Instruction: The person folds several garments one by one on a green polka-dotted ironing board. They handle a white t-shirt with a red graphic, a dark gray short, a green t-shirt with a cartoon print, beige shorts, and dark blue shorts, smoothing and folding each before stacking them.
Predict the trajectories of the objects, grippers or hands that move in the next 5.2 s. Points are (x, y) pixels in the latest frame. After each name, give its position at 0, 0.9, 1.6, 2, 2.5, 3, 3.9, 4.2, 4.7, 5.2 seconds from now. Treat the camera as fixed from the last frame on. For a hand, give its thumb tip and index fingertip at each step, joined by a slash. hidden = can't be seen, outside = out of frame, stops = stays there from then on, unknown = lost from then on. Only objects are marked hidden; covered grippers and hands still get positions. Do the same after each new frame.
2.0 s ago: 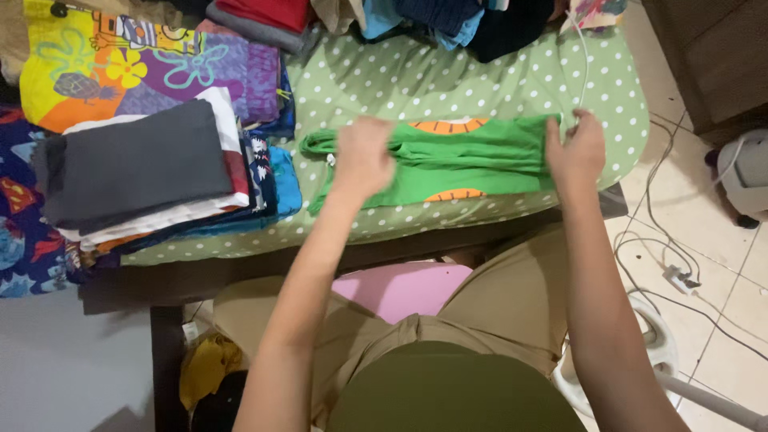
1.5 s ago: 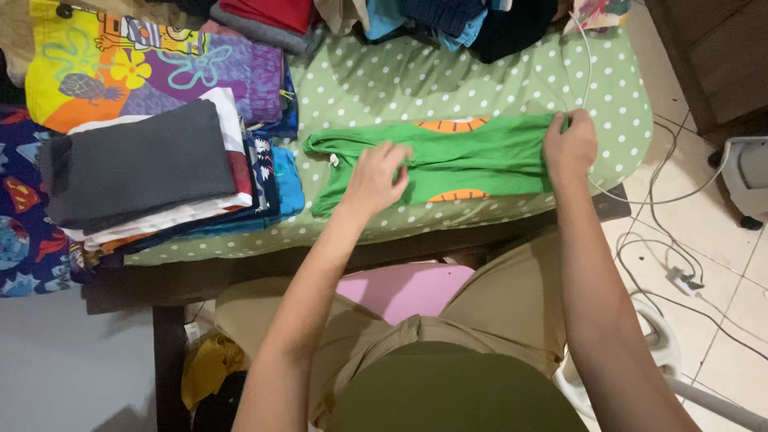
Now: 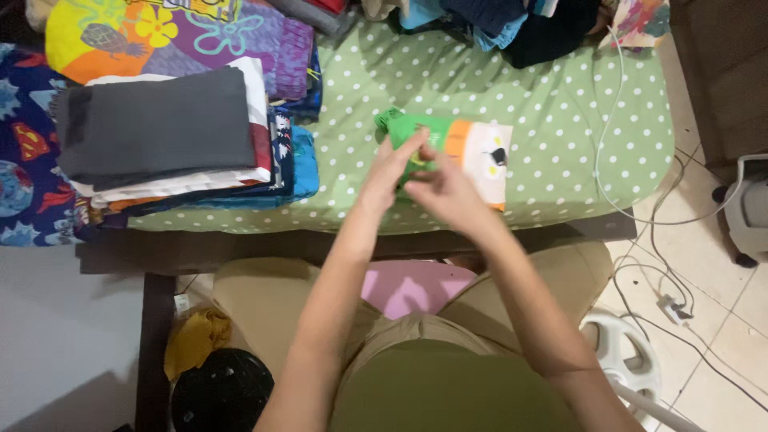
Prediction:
green cartoon-print t-shirt: (446, 158) (436, 166) (392, 121) (391, 175) (389, 201) (254, 255) outside outside outside outside
left hand: (415, 139)/(419, 133) (427, 150)/(417, 118) (355, 125)/(403, 110) (359, 152)/(368, 148) (378, 196)/(382, 184) (303, 272)/(327, 244) outside outside outside (374, 138)/(377, 129)
right hand: (420, 184)/(429, 149) (452, 162)/(470, 133) (417, 169)/(411, 143) (401, 243)/(390, 223) (430, 205)/(423, 207) (352, 224)/(338, 211) (344, 147)/(344, 117) (334, 144)/(331, 114) (334, 142)/(333, 110) (352, 144)/(351, 116)

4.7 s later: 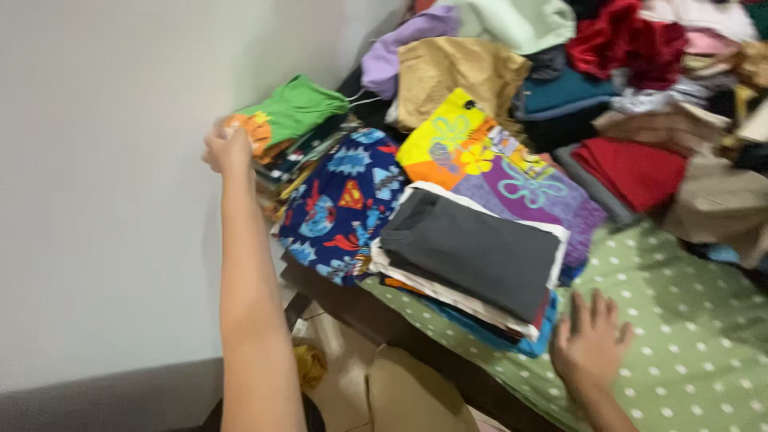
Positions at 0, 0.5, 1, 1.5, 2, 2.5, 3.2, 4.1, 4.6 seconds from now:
green cartoon-print t-shirt: (286, 116) (700, 386) stops
beige shorts: (720, 210) (720, 210) (720, 210) (720, 210) outside outside (739, 410) outside outside
left hand: (241, 124)/(225, 119) (651, 372)/(655, 364) (626, 366)/(633, 361) (625, 359)/(632, 358) (630, 362)/(635, 362) (597, 358)/(595, 360) (642, 411)/(641, 390) outside outside
right hand: (564, 320)/(579, 293) (567, 323)/(581, 300) (675, 400)/(665, 380) (677, 375)/(664, 361) outside outside outside outside outside

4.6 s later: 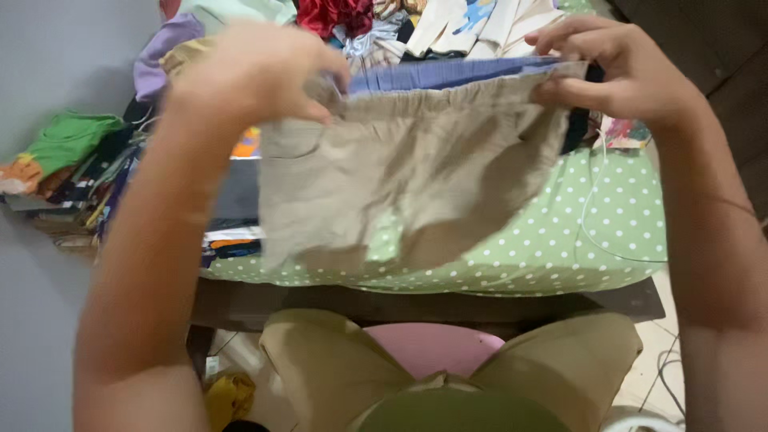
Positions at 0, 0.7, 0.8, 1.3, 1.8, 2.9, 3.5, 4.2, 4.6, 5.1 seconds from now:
beige shorts: (408, 162) (507, 92) (476, 112) (476, 99) (417, 194) (509, 137) (463, 278) (434, 209) (435, 214) (415, 217)
left hand: (333, 127)/(346, 81) (342, 39)/(316, 19) (347, 41)/(314, 28) (325, 28)/(305, 7) (397, 84)/(390, 61) (419, 193)/(424, 164) (410, 307)/(422, 299) (408, 242)/(395, 243) (401, 264)/(382, 263) (399, 233)/(411, 222)
right hand: (545, 106)/(554, 101) (661, 25)/(672, 8) (619, 46)/(641, 27) (698, 11)/outside (482, 35)/(486, 16) (578, 154)/(564, 153) (501, 276)/(487, 279) (478, 228)/(489, 214) (481, 242)/(499, 231) (453, 273)/(439, 257)

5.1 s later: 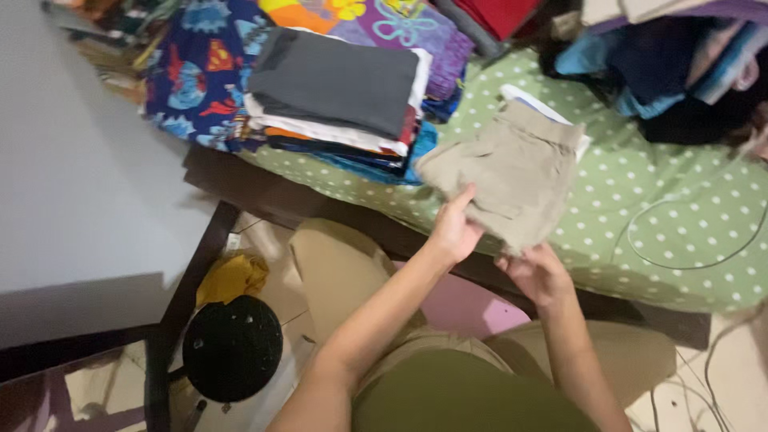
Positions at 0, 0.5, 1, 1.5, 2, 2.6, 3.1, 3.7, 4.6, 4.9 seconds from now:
beige shorts: (506, 174) (499, 212) outside (367, 13) (369, 3) stops
small white cloth: (534, 103) (534, 103) (534, 103) (534, 103) (534, 103) (526, 125) (529, 40) (524, 56) stops
blue, pink and black striped garment: (722, 60) (722, 60) (722, 60) (722, 60) (722, 60) (722, 60) (722, 60) (722, 60) (698, 173) (689, 214)
dark blue shorts: (658, 60) (658, 60) (658, 60) (658, 60) (658, 60) (658, 60) (658, 60) (658, 60) (688, 55) (705, 53)
left hand: (474, 184)/(488, 175) (470, 184)/(496, 181) outside outside (333, 15)/outside (417, 119)/(426, 107) (470, 174)/(475, 162) (466, 174)/(472, 163) (465, 171)/(472, 160) (509, 163)/(482, 115)
right hand: (523, 247)/(509, 225) (557, 210)/(523, 177) (580, 43)/(548, 25) (418, 64)/(419, 58) (409, 71)/(426, 38) (501, 151)/(515, 129) (539, 72)/(539, 58) (590, 19)/(588, 18) unknown

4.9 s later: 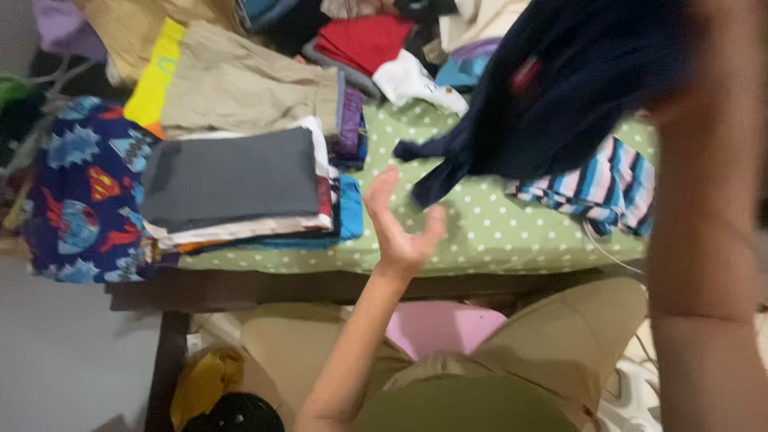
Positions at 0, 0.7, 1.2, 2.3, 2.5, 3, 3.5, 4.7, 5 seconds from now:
dark blue shorts: (558, 90) (444, 218) (496, 202) (550, 278) (501, 250) (445, 216) (442, 216) (463, 229) (463, 229)
left hand: (437, 208)/(396, 177) (489, 145)/(471, 99) (410, 145)/(398, 125) (462, 261)/(472, 211) (413, 188)/(420, 155) (376, 251)/(365, 233) (378, 286)/(372, 280) (513, 337)/(502, 312) (492, 318)/(483, 302)
right hand: outside (543, 187)/(544, 121) (629, 173)/(603, 141) (652, 213)/(660, 194) (619, 175)/(605, 148) (534, 235)/(541, 218) (499, 288)/(504, 271) (543, 321)/(561, 281) (531, 306)/(544, 281)

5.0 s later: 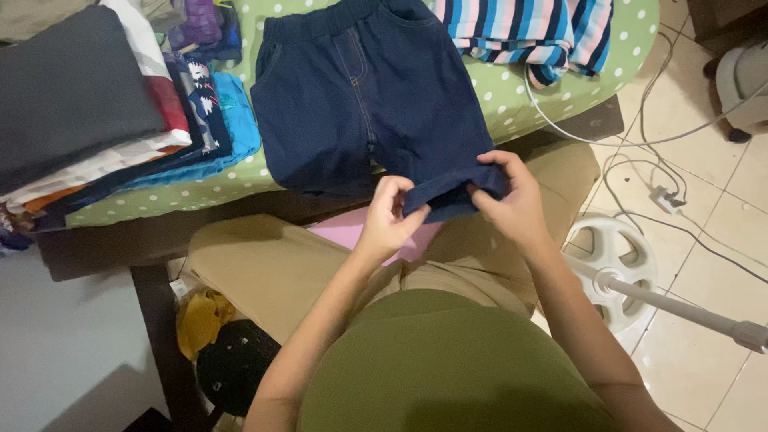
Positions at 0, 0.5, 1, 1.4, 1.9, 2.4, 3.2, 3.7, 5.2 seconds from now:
dark blue shorts: (374, 108) (377, 112) (373, 116) (364, 116) (375, 109) (353, 114) (344, 109) (354, 111) (365, 117)
left hand: (428, 210)/(416, 194) (385, 217)/(384, 187) (396, 227)/(397, 200) (408, 223)/(390, 197) (324, 197)/(306, 188) (282, 207)/(275, 177) (293, 204)/(277, 190) (305, 210)/(310, 201) (302, 249)/(288, 220)
right hand: (472, 188)/(484, 155) (507, 185)/(522, 150) (500, 195)/(510, 162) (458, 182)/(479, 155) (389, 208)/(386, 189) (356, 215)/(348, 197) (355, 194)/(358, 186) (354, 212)/(353, 184) (411, 215)/(400, 187)

